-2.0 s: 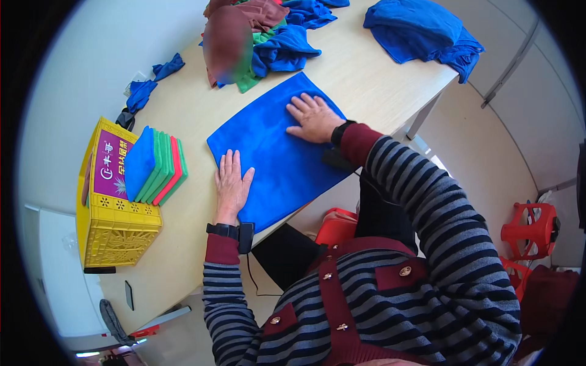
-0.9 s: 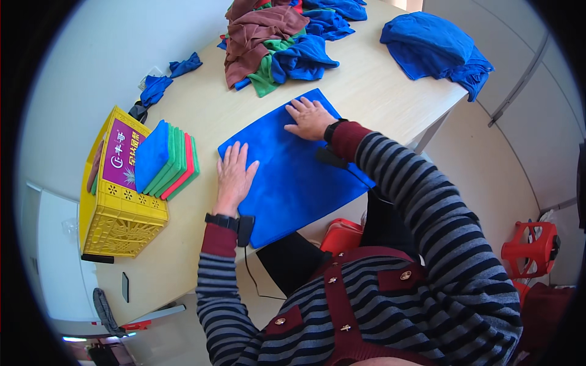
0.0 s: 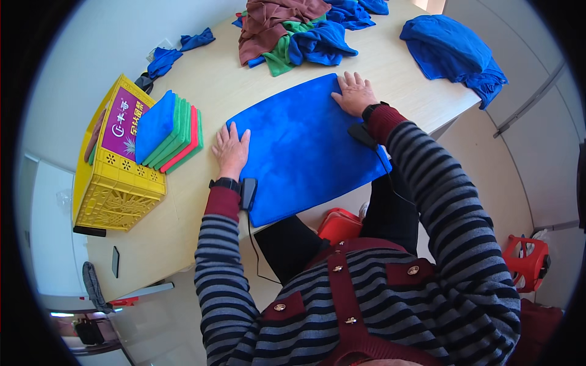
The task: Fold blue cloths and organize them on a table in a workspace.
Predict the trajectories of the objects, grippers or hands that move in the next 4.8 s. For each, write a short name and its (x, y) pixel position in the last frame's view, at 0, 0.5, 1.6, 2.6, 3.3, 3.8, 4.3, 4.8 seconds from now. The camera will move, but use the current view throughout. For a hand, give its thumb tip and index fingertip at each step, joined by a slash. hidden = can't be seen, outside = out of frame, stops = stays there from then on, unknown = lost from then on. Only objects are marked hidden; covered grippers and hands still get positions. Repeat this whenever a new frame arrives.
blue cloth: (305, 150) (305, 150) (318, 151) (274, 135) (280, 141) (281, 153) (283, 155) (286, 156)
left hand: (250, 133)/(233, 122) (278, 178)/(262, 158) (267, 220)/(266, 206) (215, 138)/(213, 138) (227, 187)/(211, 175) (230, 201)/(214, 187) (233, 203)/(214, 189) (308, 183)/(301, 160)
right hand: (330, 94)/(339, 75) (302, 170)/(301, 141) (375, 162)/(362, 139) (319, 100)/(326, 101) (340, 124)/(344, 105) (346, 127)/(343, 107) (355, 130)/(353, 112) (282, 167)/(282, 143)

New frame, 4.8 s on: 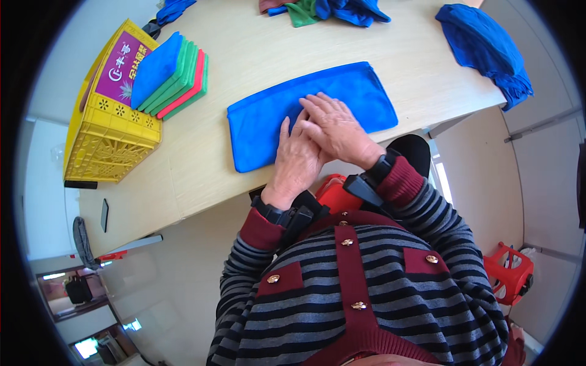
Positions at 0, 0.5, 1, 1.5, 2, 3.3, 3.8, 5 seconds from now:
blue cloth: (311, 113) (305, 114) (313, 112) (311, 107) (312, 113) (313, 109) (310, 112) (298, 121)
left hand: (329, 147)/(325, 121) (264, 138)/(249, 119) (288, 123)/(274, 99) unknown
right hand: (303, 126)/(305, 100) (346, 97)/(353, 73) (311, 118)/(313, 91) (335, 94)/(341, 69) (313, 115)/(311, 87) (325, 100)/(326, 76) (358, 91)/(365, 69) (305, 127)/(302, 105)

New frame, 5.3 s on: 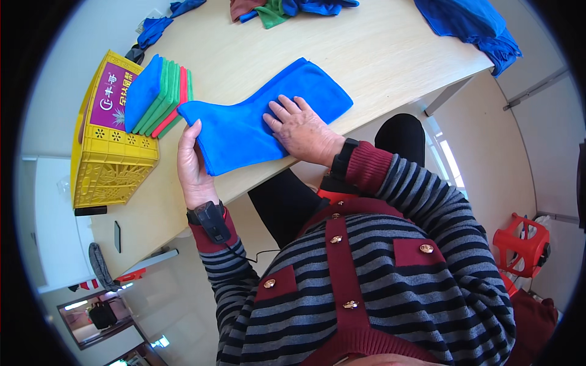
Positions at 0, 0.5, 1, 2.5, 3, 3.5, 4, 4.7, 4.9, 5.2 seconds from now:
blue cloth: (270, 121) (302, 104) (301, 101) (303, 103) (304, 106) (297, 112) (287, 106) (300, 105) stops
left hand: (194, 121)/(203, 112) (294, 68)/(289, 76) (301, 73)/(297, 83) (309, 143)/(293, 113) (290, 110)/(269, 87) (302, 161)/(301, 127) (325, 135)/(309, 121) (289, 114)/(283, 96) (290, 117)/(284, 97) (293, 120)/(285, 99)
right hand: (278, 133)/(270, 115) (301, 163)/(290, 147) (306, 164)/(293, 145) (293, 97)/(294, 73) unknown

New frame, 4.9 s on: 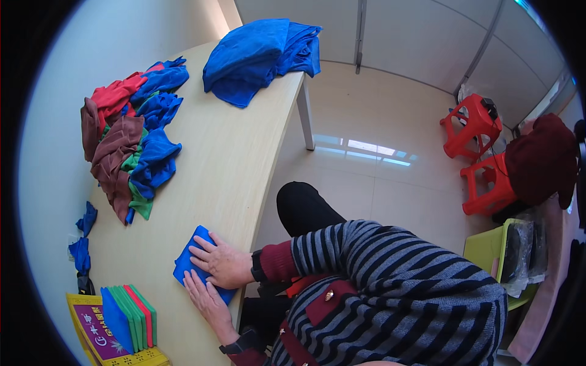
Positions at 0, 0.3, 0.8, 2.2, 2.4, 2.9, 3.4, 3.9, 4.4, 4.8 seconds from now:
left hand: (207, 284)/(192, 272) (210, 285)/(193, 274) (228, 290)/(201, 281) (208, 291)/(189, 286) (207, 291)/(188, 287) (211, 275)/(189, 272) (210, 282)/(188, 279) (204, 278)/(185, 273) (203, 280)/(184, 277) (215, 293)/(194, 291)
right hand: (207, 281)/(192, 259) (210, 283)/(194, 260) (211, 277)/(195, 256) (195, 286)/(179, 267) (191, 268)/(178, 250) (198, 261)/(187, 240) (199, 252)/(187, 233) (193, 280)/(180, 263) (198, 254)/(186, 235) (203, 278)/(183, 260)

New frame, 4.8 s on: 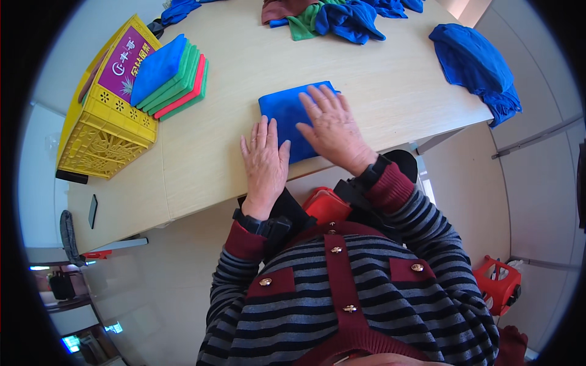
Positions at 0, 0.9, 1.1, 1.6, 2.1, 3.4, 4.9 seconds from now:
left hand: (288, 144)/(273, 121) (261, 143)/(259, 121) (245, 129)/(240, 112) (291, 129)/(279, 107) (264, 104)/(258, 105) (276, 98)/(269, 107) (307, 142)/(290, 113)
right hand: (302, 123)/(307, 94) (312, 134)/(317, 107) (313, 158)/(318, 133) (291, 120)/(293, 95) (301, 112)/(302, 89) (308, 156)/(294, 146) (354, 121)/(342, 108)

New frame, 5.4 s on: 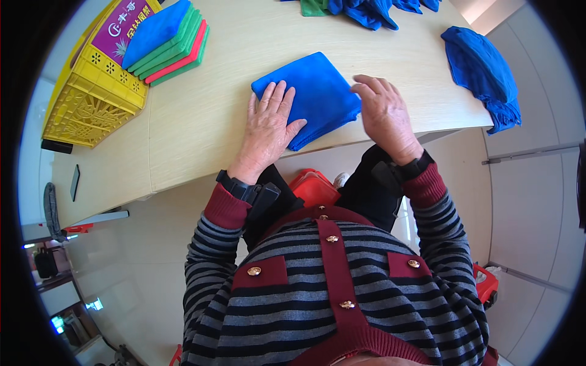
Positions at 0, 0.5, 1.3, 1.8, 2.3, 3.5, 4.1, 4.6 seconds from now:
blue cloth: (307, 100) (307, 99) (305, 100) (307, 96) (319, 99) (315, 91) stops
left hand: (300, 120)/(290, 88) (300, 123)/(285, 88) (288, 105)/(277, 77) (297, 107)/(284, 81) (308, 107)/(293, 84) unknown
right hand: (360, 98)/(352, 87) (280, 97)/(284, 70) (334, 99)/(339, 81) (320, 106)/(321, 97) (311, 104)/(318, 78) (317, 111)/(320, 81) (322, 107)/(324, 78) unknown

